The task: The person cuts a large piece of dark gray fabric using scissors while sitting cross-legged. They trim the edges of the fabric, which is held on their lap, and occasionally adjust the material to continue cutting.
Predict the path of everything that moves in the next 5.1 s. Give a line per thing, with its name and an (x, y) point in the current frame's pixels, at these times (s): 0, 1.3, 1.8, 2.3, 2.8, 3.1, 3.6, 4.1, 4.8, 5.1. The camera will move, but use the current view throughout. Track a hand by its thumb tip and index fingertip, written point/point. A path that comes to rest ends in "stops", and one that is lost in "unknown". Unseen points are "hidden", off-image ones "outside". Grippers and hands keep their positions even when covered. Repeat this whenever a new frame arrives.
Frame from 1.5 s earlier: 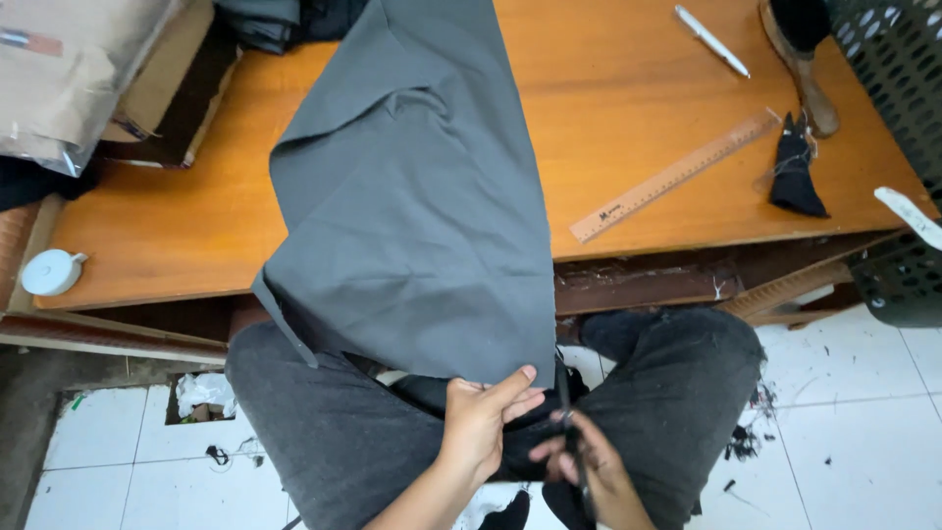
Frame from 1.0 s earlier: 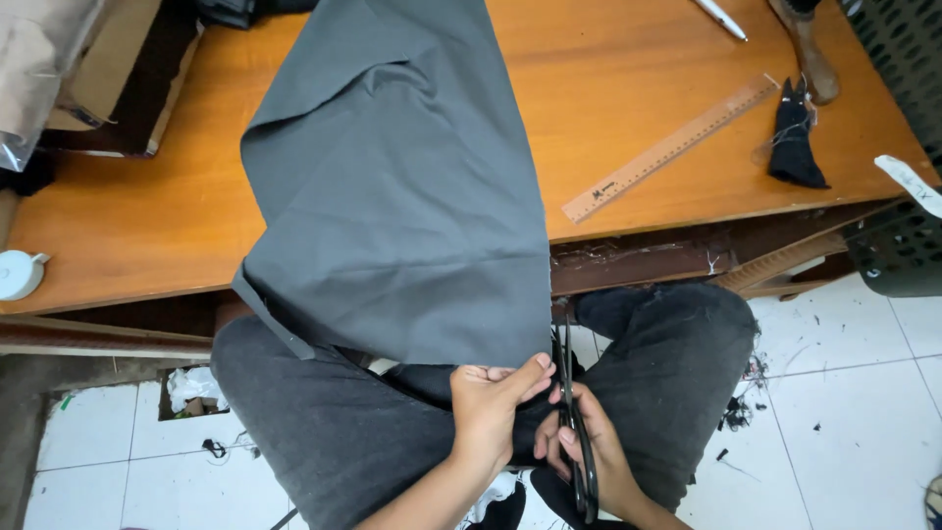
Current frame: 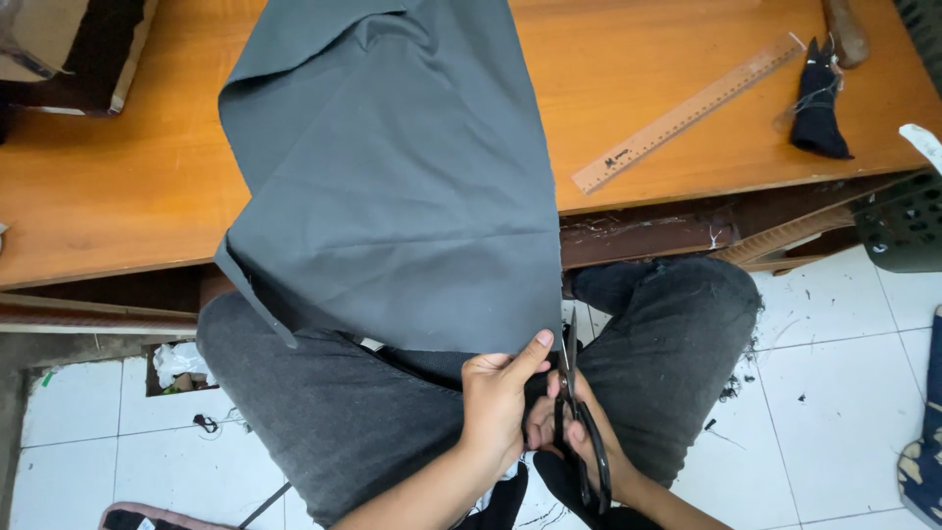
dark gray fabric piece: (405, 162) (404, 169) (404, 169) (397, 159) (388, 114) (395, 125) (396, 139) (426, 153) (435, 151) (436, 154)
large black-handled scissors: (573, 400) (569, 397) (568, 396) (610, 365) (676, 107) (679, 89) stops
small black thread snips: (818, 100) (818, 100) (818, 100) (818, 100) (818, 100) (817, 56) (922, 62) (614, 373) (607, 393) (601, 395)
left hand: (547, 332)/(546, 365) (550, 333)/(546, 370) (551, 336)/(545, 367) (537, 334)/(528, 359) (517, 306)/(518, 295) (496, 296)/(477, 267) (507, 311)/(507, 299) (548, 332)/(546, 312) (591, 332)/(568, 310) (594, 339)/(577, 328)
right hand: (575, 429)/(547, 397) (551, 407)/(545, 407) (549, 406)/(543, 406) (590, 375)/(605, 343) (678, 117)/(692, 105) (760, 32)/(803, 40) (899, 69)/(931, 75) (630, 366)/(596, 368) (623, 360)/(599, 394) (618, 360)/(596, 397)

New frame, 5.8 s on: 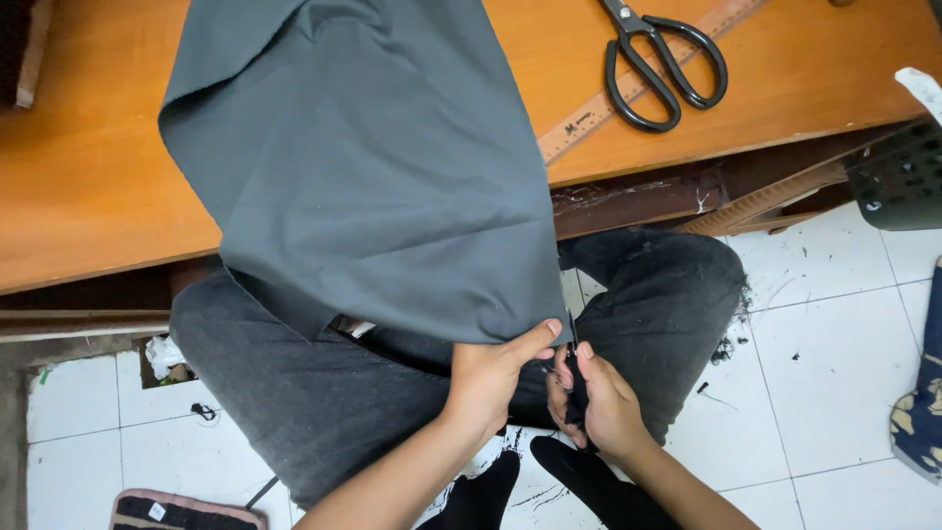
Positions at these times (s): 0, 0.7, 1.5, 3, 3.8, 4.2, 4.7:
left hand: (556, 323)/(541, 315) (556, 325)/(540, 320) (556, 326)/(542, 319) (557, 330)/(540, 324) (556, 336)/(536, 328) (555, 336)/(533, 316) (554, 337)/(544, 341)
right hand: (580, 342)/(566, 387) (581, 345)/(571, 389) (581, 348)/(572, 395) (583, 350)/(572, 396) (582, 351)/(569, 398) (582, 347)/(570, 396) (582, 345)/(565, 419)

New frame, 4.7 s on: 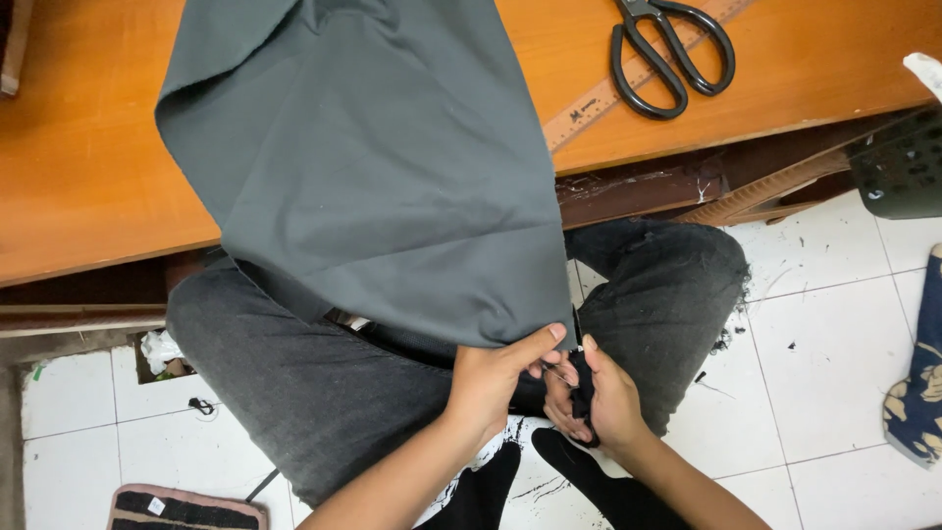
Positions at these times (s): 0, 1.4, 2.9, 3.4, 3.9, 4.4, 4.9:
small black thread snips: (581, 374) (577, 377) (578, 377) (575, 376) (576, 376) (597, 351) (630, 329)
right hand: (585, 337)/(569, 411) (583, 340)/(561, 413) (584, 341)/(561, 414) (581, 339)/(561, 416) (584, 339)/(561, 415) (612, 326)/(575, 349) (602, 315)/(593, 320)

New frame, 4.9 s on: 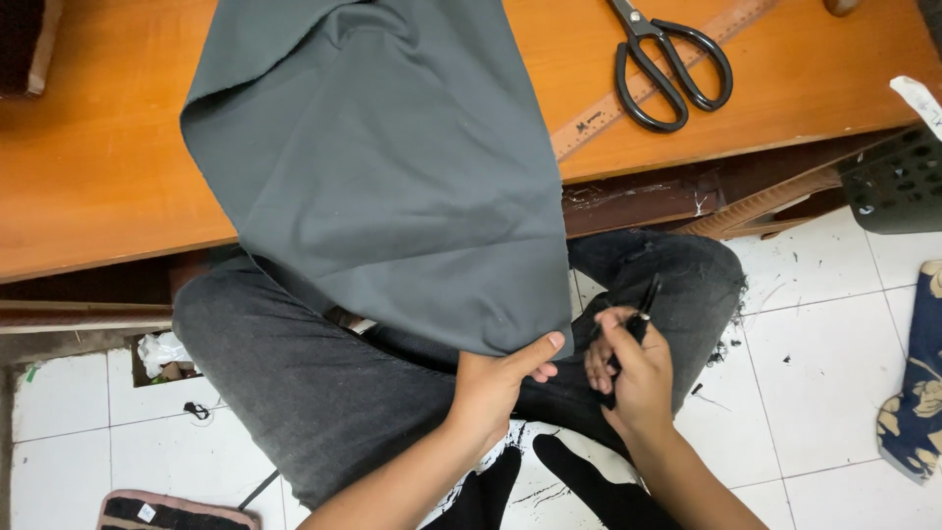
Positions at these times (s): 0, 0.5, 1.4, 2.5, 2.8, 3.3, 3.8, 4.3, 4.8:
small black thread snips: (633, 333) (604, 348) (605, 336) (623, 330) (599, 369) (566, 384) stops
left hand: (558, 336)/(543, 328) (559, 333)/(549, 335) (557, 339)/(546, 335) (539, 313)/(523, 296) (547, 320)/(519, 296) (549, 319)/(520, 298) (550, 320)/(528, 336) stops
right hand: (606, 318)/(597, 323) (567, 352)/(572, 359) (571, 332)/(571, 342) (588, 321)/(586, 328) (615, 344)/(581, 362) (579, 356)/(552, 391) stops

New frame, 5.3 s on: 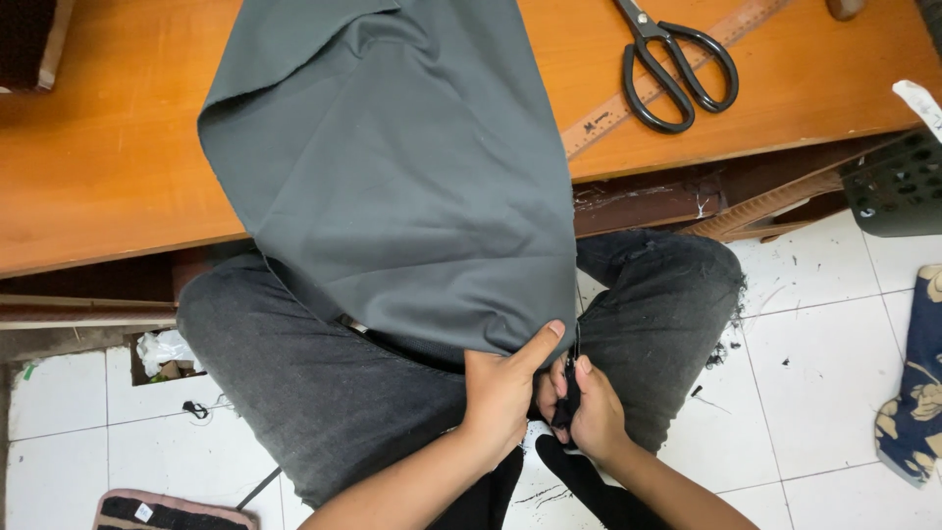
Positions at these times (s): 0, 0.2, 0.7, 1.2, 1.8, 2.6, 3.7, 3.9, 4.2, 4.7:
left hand: (558, 323)/(535, 332) (557, 322)/(539, 317) (557, 325)/(539, 321) (557, 323)/(537, 306) (555, 322)/(537, 305) (556, 324)/(539, 306) (554, 325)/(533, 299) (554, 325)/(530, 300) (556, 329)/(533, 311) (560, 329)/(538, 329)

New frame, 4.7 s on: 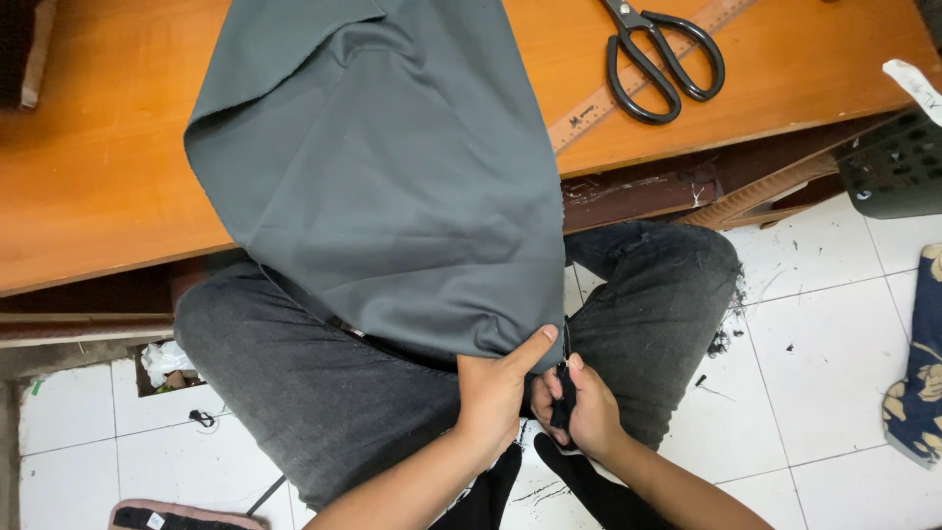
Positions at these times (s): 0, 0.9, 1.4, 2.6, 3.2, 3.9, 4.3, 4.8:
left hand: (551, 327)/(529, 327) (553, 327)/(526, 306) (551, 326)/(519, 300) (558, 331)/(540, 345) (557, 332)/(540, 344) (558, 334)/(546, 352) stops
right hand: (572, 350)/(559, 398) (587, 348)/(576, 375) (584, 345)/(558, 378) (571, 351)/(569, 410) (574, 350)/(565, 394) (575, 346)/(569, 403) (575, 343)/(570, 397) (572, 343)/(572, 411)

